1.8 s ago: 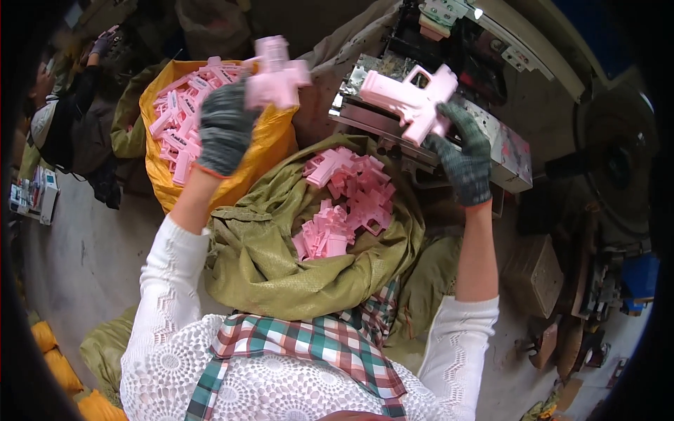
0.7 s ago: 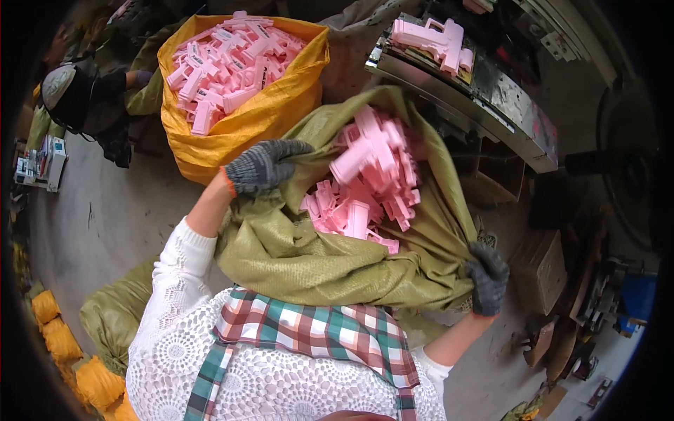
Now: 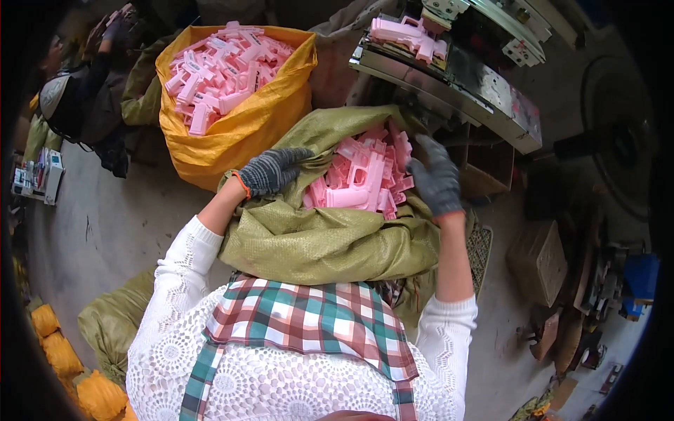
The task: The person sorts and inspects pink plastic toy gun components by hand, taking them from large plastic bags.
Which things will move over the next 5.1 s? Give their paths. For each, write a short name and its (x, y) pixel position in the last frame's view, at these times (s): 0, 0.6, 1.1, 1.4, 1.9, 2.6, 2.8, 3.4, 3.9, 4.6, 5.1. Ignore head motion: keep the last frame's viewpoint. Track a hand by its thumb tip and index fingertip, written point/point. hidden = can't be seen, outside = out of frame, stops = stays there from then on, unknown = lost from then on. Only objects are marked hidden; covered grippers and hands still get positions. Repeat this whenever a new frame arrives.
pink toy gun: (413, 38) (413, 38) (404, 25) (231, 37) hidden hidden hidden hidden hidden hidden hidden
pink toy gun: (361, 187) (420, 147) (478, 76) (428, 35) (425, 34) (425, 34) (425, 34) (428, 29) (224, 75) hidden hidden
pink toy gun: hidden hidden (371, 194) (371, 194) (371, 194) (393, 183) (403, 158) (458, 83) (427, 38) (421, 38) (421, 38)
left hand: (296, 174)/(310, 155) (387, 104)/(389, 76) (363, 39)/(373, 6) (223, 63)/(213, 35) (343, 131)/(354, 88) (348, 185)/(355, 178) (349, 158)/(360, 150) (398, 51)/(404, 16) (221, 93)/(207, 62) (361, 153)/(375, 101) (371, 180)/(386, 157)
right hand: (417, 164)/(422, 142) (450, 173)/(459, 139) (508, 109)/(521, 83) (458, 70)/(456, 43) (382, 177)/(401, 148) (411, 189)/(431, 141) (422, 209)/(432, 165) (469, 130)/(486, 97) (463, 82)/(462, 66) (397, 154)/(414, 117) (416, 171)/(414, 148)

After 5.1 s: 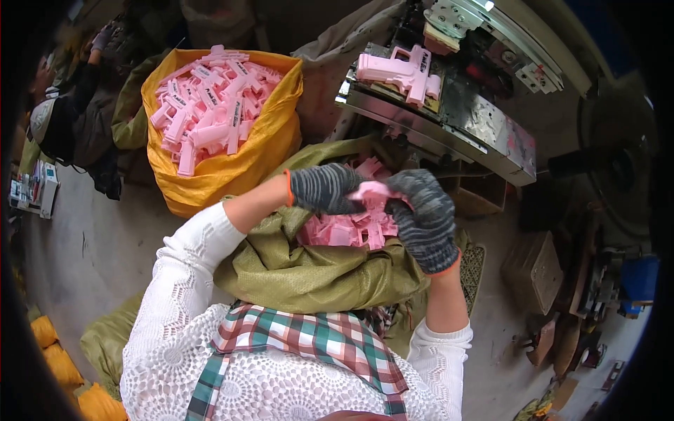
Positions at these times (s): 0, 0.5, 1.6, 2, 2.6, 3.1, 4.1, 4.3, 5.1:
pink toy gun: (377, 197) (446, 130) (410, 75) (410, 75) (410, 75) (251, 76) hidden hidden hidden
pink toy gun: hidden hidden hidden (383, 181) (439, 137) (415, 78) (401, 73) (401, 73) (359, 84)
pink toy gun: hidden hidden hidden hidden hidden hidden (361, 187) (361, 178) (433, 114)
left hand: (356, 212)/(370, 189) (400, 75)/(401, 35) (323, 217)/(338, 196) (357, 217)/(377, 156) (394, 89)/(398, 44) (238, 105)/(231, 72) (351, 187)/(359, 159) (347, 178)/(363, 164) (322, 105)/(332, 70)
right hand: (398, 203)/(395, 183) (453, 176)/(478, 149) (350, 175)/(347, 159) (411, 181)/(407, 161) (451, 178)/(472, 154) (439, 113)/(441, 86) (381, 188)/(390, 160) (394, 209)/(397, 181) (443, 154)/(457, 125)

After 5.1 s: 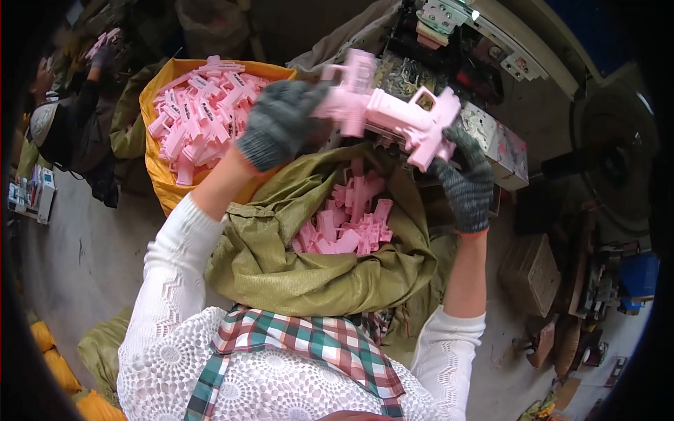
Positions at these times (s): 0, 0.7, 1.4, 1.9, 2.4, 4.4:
pink toy gun: (420, 122) (392, 84) (392, 84) (392, 84) (403, 82) hidden
pink toy gun: hidden hidden (377, 206) (370, 208) (425, 155) (389, 80)
left hand: (312, 116)/(321, 82) (321, 218)/(331, 191) (330, 217)/(336, 177) (335, 206)/(351, 186) (388, 95)/(390, 61) (350, 187)/(349, 198)
right hand: (433, 161)/(445, 131) (371, 229)/(381, 200) (393, 219)/(396, 191) (389, 236)/(400, 201) (434, 200)/(460, 164) (387, 240)/(386, 223)

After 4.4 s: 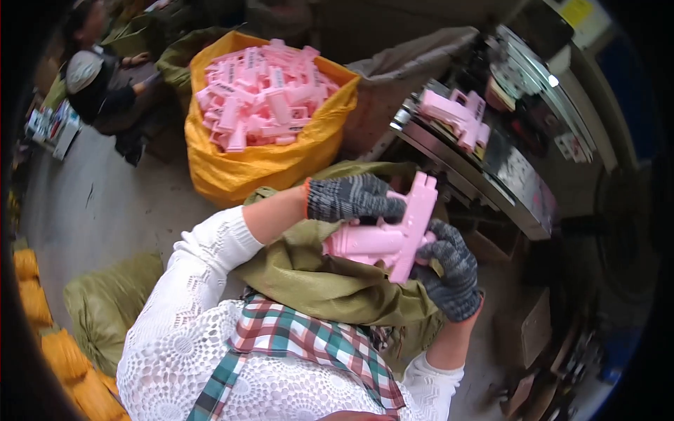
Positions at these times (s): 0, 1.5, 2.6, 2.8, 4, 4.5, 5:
olive green woven sack: (342, 253) (326, 252) (315, 245) stops
yellow woven sack: (269, 116) (269, 116) (253, 118) (271, 112) (257, 109) (257, 109) (261, 124)
pink toy gun: (459, 117) (238, 109) hidden hidden hidden hidden hidden
pink toy gun: (392, 234) (467, 124) stops
left hand: (400, 206)/(394, 215) (236, 113)/(225, 98) (224, 141)/(231, 110) (219, 140)/(228, 113) (291, 93)/(291, 76) (255, 155)/(259, 137) (297, 154)/(297, 135)
right hand: (420, 263)/(427, 247) (365, 205)/(360, 190) (289, 174)/(292, 161) (294, 176)/(295, 166) (259, 190)/(261, 176) (258, 187)/(256, 173) (382, 234)/(375, 219)

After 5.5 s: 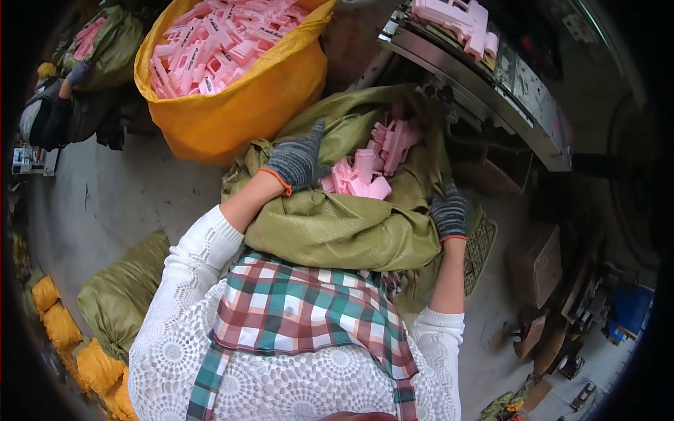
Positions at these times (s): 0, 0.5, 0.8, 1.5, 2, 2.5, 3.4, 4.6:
olive green woven sack: (342, 187) (351, 189) (355, 191) (363, 189) (363, 189) (363, 189) (350, 189) (369, 179)
pink toy gun: hidden hidden hidden (363, 178) (413, 158) (486, 104) (459, 25) (459, 25)
pink toy gun: hidden hidden hidden hidden hidden hidden (349, 187) (470, 129)
left hand: (330, 169)/(318, 125) (351, 138)/(344, 121) (328, 140)/(324, 120) (345, 185)/(369, 135) (380, 144)/(408, 119) (424, 32)/outside (329, 249)/(327, 238) (417, 59)/(431, 12)
right hand: (432, 196)/(447, 178) (449, 221)/(464, 202) (368, 184)/(388, 152) (391, 206)/(394, 182) (413, 199)/(441, 172) (483, 156)/(514, 124) (362, 179)/(355, 153) (480, 178)/(510, 151)

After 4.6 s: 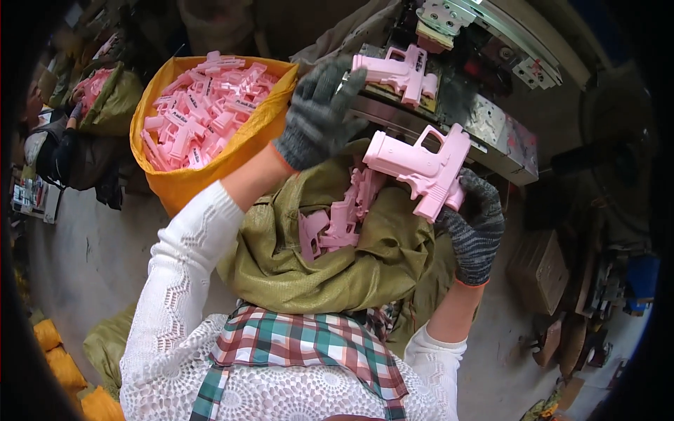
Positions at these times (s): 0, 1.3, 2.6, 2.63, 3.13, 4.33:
pink toy gun: (425, 168) (407, 67) (411, 72) (410, 71) (197, 101) hidden
pink toy gun: hidden (334, 229) (427, 139) (427, 135) (403, 76) (391, 74)
pink toy gun: (312, 232) (312, 232) (312, 232) (312, 232) (312, 232) (321, 160)
left hand: (365, 116)/(368, 72) (307, 248)/(311, 235) (388, 87)/(390, 58) (387, 85)/(390, 59) (231, 133)/(222, 96) (318, 156)/(317, 145)
right hand: (434, 211)/(459, 180) (343, 220)/(337, 195) (441, 185)/(461, 160) (441, 182)/(462, 157) (439, 98)/(437, 75) (397, 208)/(416, 184)

